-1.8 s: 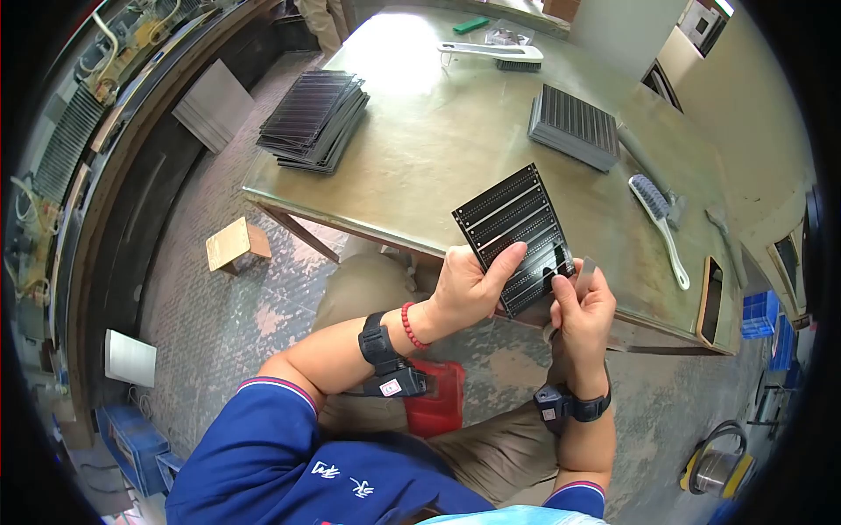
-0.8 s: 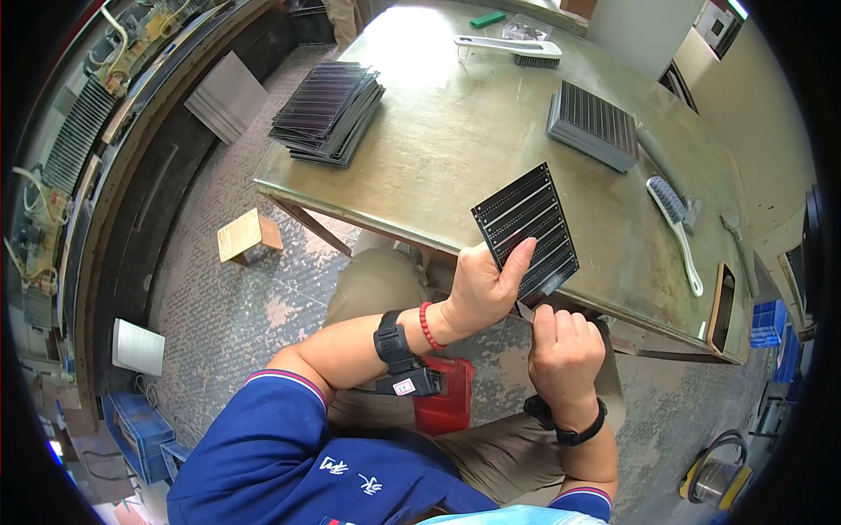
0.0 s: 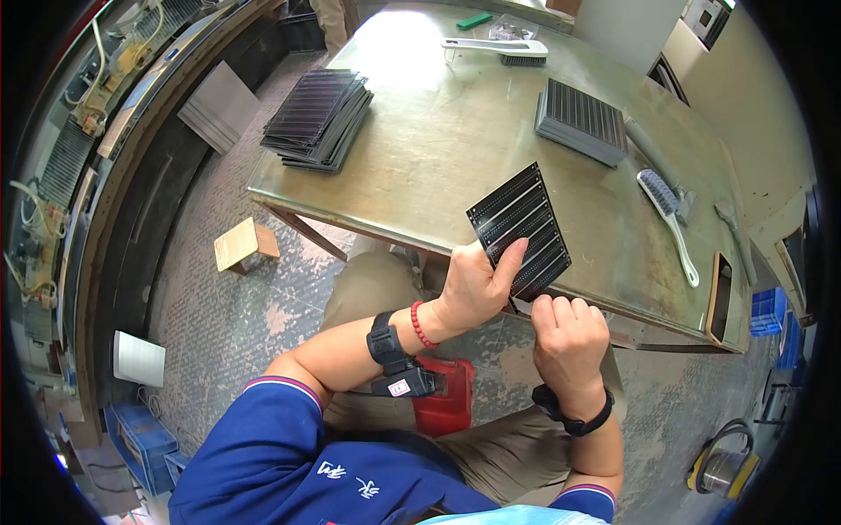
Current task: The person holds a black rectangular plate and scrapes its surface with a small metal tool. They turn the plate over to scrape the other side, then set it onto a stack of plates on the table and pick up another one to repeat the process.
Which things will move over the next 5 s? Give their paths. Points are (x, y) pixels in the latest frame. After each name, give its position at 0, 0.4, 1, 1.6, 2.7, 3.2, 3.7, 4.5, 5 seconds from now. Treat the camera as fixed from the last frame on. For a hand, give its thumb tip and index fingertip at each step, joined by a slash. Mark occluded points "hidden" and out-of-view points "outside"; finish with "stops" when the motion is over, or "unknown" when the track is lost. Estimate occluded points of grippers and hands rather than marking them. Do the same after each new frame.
black rectangular plate: (520, 234) (533, 248) (559, 239) (554, 229) (555, 226) (559, 228) (563, 227) (560, 223) (559, 221)
small metal scraper blade: (524, 307) (562, 299) (617, 285) (613, 275) hidden (537, 292) (541, 288) (559, 274) (572, 268)
left hand: (523, 245)/(523, 245) (530, 250)/(538, 250) (548, 300)/(548, 314) (545, 290)/(552, 311) (541, 291)/(544, 296) (539, 291)/(541, 297) (537, 290)/(545, 292) (542, 285)/(544, 295) (544, 284)/(544, 296)
right hand: (543, 313)/(546, 311) (578, 292)/(588, 282) (591, 284)/(586, 280) (587, 280)/(591, 272) unknown

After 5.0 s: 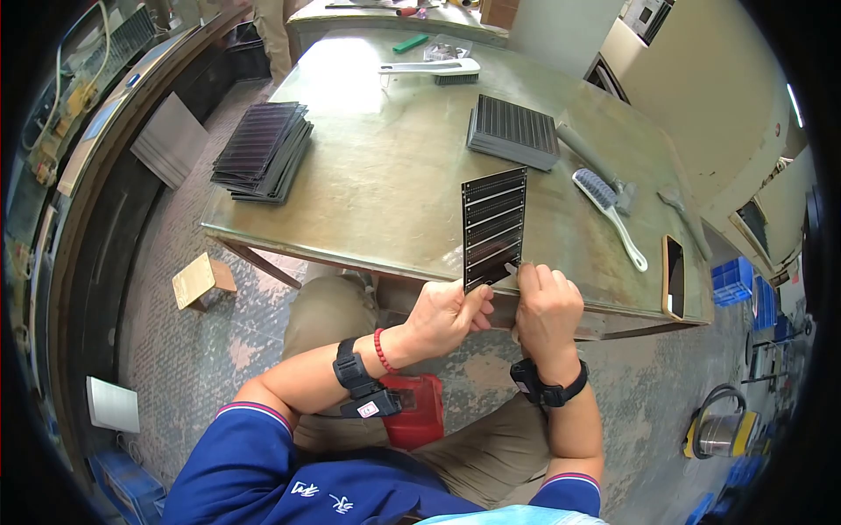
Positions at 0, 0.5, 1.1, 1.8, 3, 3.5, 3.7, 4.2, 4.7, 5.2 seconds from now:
black rectangular plate: (494, 228) (497, 227) (489, 223) (508, 241) (533, 228) (535, 229) (536, 229) (538, 231) (532, 238) (488, 237)
small metal scraper blade: (513, 270) (519, 271) (527, 271) (562, 269) (581, 267) (585, 268) (586, 269) (588, 270) (585, 274) (549, 283)
left hand: (486, 289)/(489, 300) (487, 288)/(490, 298) (480, 281)/(487, 299) (488, 291)/(494, 318) (501, 322)/(502, 326) (503, 343)/(499, 340) (496, 352)/(493, 345) (500, 349)/(495, 341) (487, 289)/(487, 279) (476, 278)/(479, 263)

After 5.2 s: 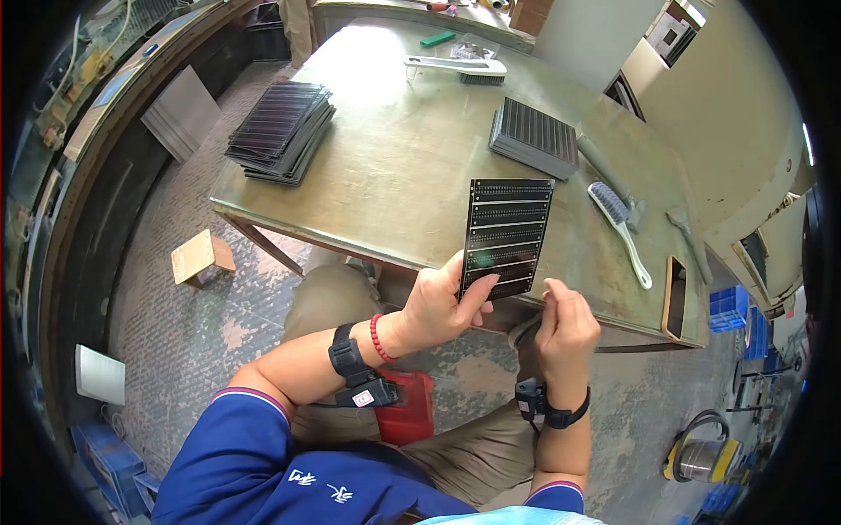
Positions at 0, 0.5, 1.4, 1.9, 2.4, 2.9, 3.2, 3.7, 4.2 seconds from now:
black rectangular plate: (506, 239) (511, 247) (519, 256) (501, 239) (524, 262) (560, 300) (607, 332) (613, 335) (617, 338)
small metal scraper blade: (560, 291) (523, 296) (536, 290) (549, 289) (568, 303) (583, 350) (604, 363) (627, 377) (617, 367)
left hand: (491, 279)/(494, 264) (493, 288)/(497, 261) (492, 297)/(489, 281) (485, 261)/(491, 268) (505, 286)/(499, 302) (508, 328)/(498, 338) (504, 320)/(500, 329) (505, 327)/(499, 334) (509, 332)/(495, 339)
right hand: (546, 292)/(552, 281) (534, 313)/(536, 294) (544, 306)/(544, 293) (551, 293)/(553, 290) (544, 304)/(542, 316) (563, 344)/(560, 353) (605, 366)/(599, 369) (617, 369)/(610, 371) (611, 367)/(603, 372)

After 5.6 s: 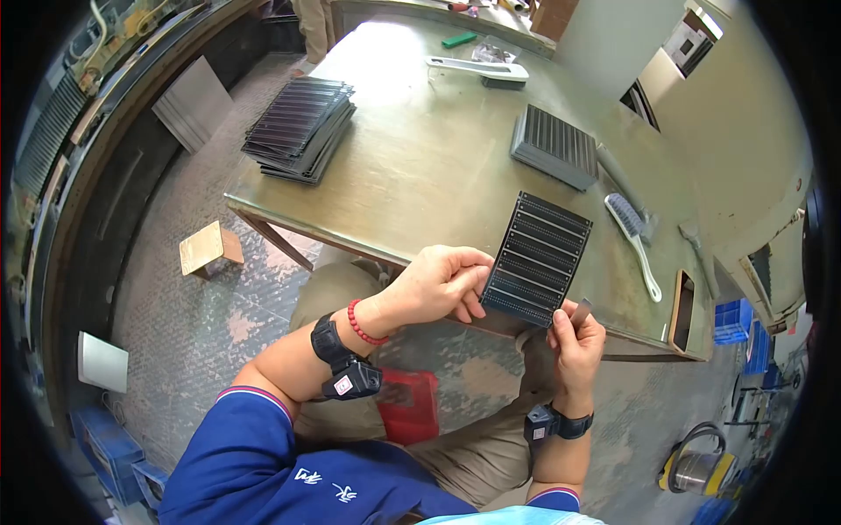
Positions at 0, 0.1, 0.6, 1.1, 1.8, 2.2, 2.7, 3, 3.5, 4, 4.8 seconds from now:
black rectangular plate: (537, 259) (542, 265) (537, 264) (522, 274) (500, 254) (486, 245) (486, 249) (490, 254) (480, 251) stops
small metal scraper blade: (581, 314) (584, 318) (578, 317) (576, 314) (584, 303) (512, 320) (505, 321) (508, 319) (508, 312) (536, 308) (509, 313)
left hand: (487, 277)/(493, 273) (494, 289)/(498, 278) (491, 285)/(495, 277) (509, 296)/(499, 312) (509, 286)/(493, 319) (503, 276)/(488, 322) (500, 279)/(500, 310) (506, 283)/(507, 312) (501, 281)/(494, 317) (501, 282)/(502, 313) (497, 281)/(492, 317)
right hand: (558, 310)/(551, 303) (562, 315)/(556, 309) (559, 314)/(551, 304) (555, 315)/(546, 303) (568, 303)/(568, 287) (514, 320)/(522, 306) (509, 318)/(514, 308) (512, 316)/(518, 307) (512, 308)/(520, 303) (540, 307)/(543, 303) (516, 310)/(520, 306)

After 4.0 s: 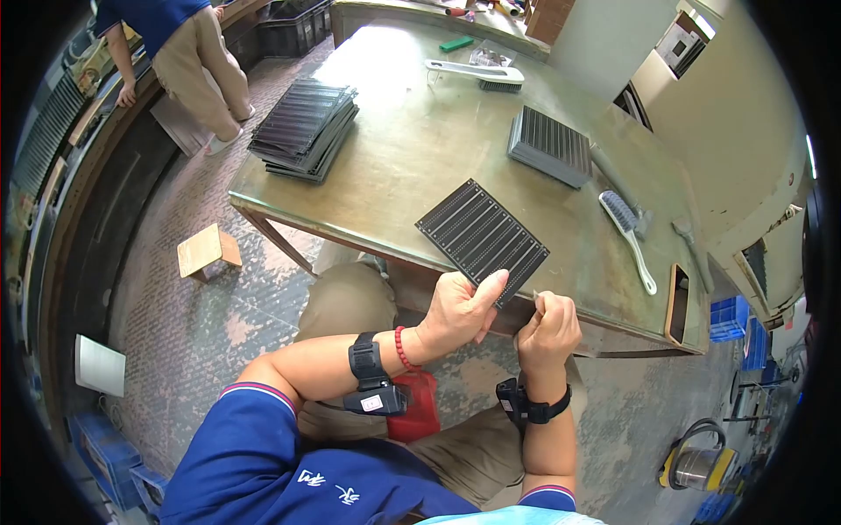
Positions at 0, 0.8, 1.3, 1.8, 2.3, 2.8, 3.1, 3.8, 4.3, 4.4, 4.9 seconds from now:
black rectangular plate: (482, 241) (479, 243) (486, 251) (485, 251) (485, 252) (498, 256) (506, 263) (485, 245) (492, 248) stops
small metal scraper blade: (536, 299) (510, 305) (547, 292) (513, 310) (514, 307) (578, 286) (569, 281) (509, 288) (547, 272) (555, 272) (555, 273)
left hand: (502, 274)/(503, 304) (499, 273)/(495, 308) (504, 280)/(506, 312) (505, 281)/(505, 315) (506, 281)/(502, 314) (511, 285)/(515, 315) (515, 294)/(520, 321) (496, 268)/(502, 298) (505, 272)/(507, 307) (506, 275)/(510, 306) (506, 279)/(514, 307)
right hand: (540, 299)/(543, 294) (517, 302)/(520, 297) (546, 297)/(550, 290) (516, 304)/(521, 299) (516, 300)/(524, 294) (584, 287)/(566, 301) (578, 279)/(559, 304) (520, 286)/(502, 306) (554, 273)/(534, 295) (562, 274)/(540, 294) (561, 275)/(540, 298)

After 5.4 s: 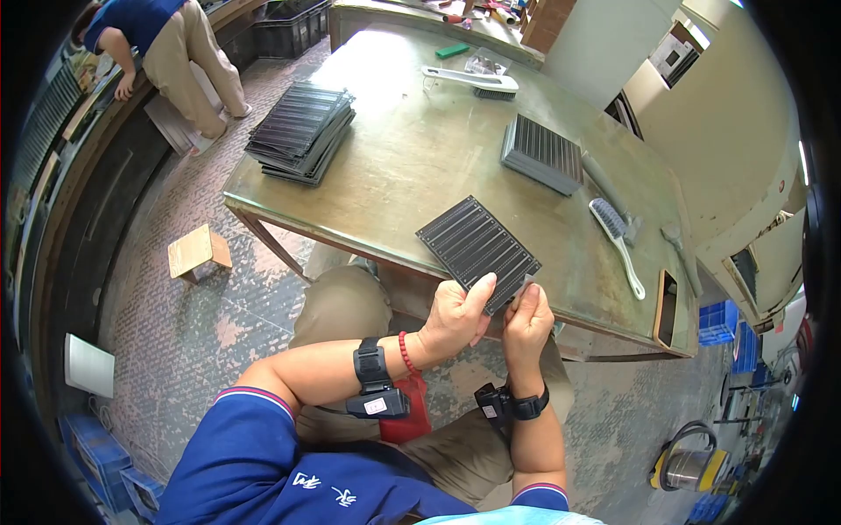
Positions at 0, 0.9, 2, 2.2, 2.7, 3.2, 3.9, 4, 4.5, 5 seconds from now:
black rectangular plate: (478, 253) (480, 251) (491, 345) (507, 332) (512, 312) (515, 319) (499, 331) (497, 328) (497, 333) (501, 327)
small metal scraper blade: (527, 283) (515, 290) (569, 336) (555, 331) (516, 317) (522, 311) (573, 298) (561, 293) (516, 303) (504, 312)
left hand: (491, 274)/(495, 305) (489, 274)/(495, 301) (516, 344)/(525, 323) (514, 334)/(522, 326) (505, 326)/(525, 296) (504, 329)/(519, 311) (503, 309)/(515, 298) (500, 302)/(511, 299) (504, 313)/(510, 313) (502, 322)/(505, 320)
right hand: (530, 285)/(512, 305) (520, 289)/(509, 308) (538, 330)/(541, 329) (547, 308)/(555, 296) (521, 317)/(532, 311) (525, 316)/(531, 314) (567, 303)/(572, 297) (559, 303)/(568, 292) (524, 314)/(534, 308) (512, 323)/(520, 314)

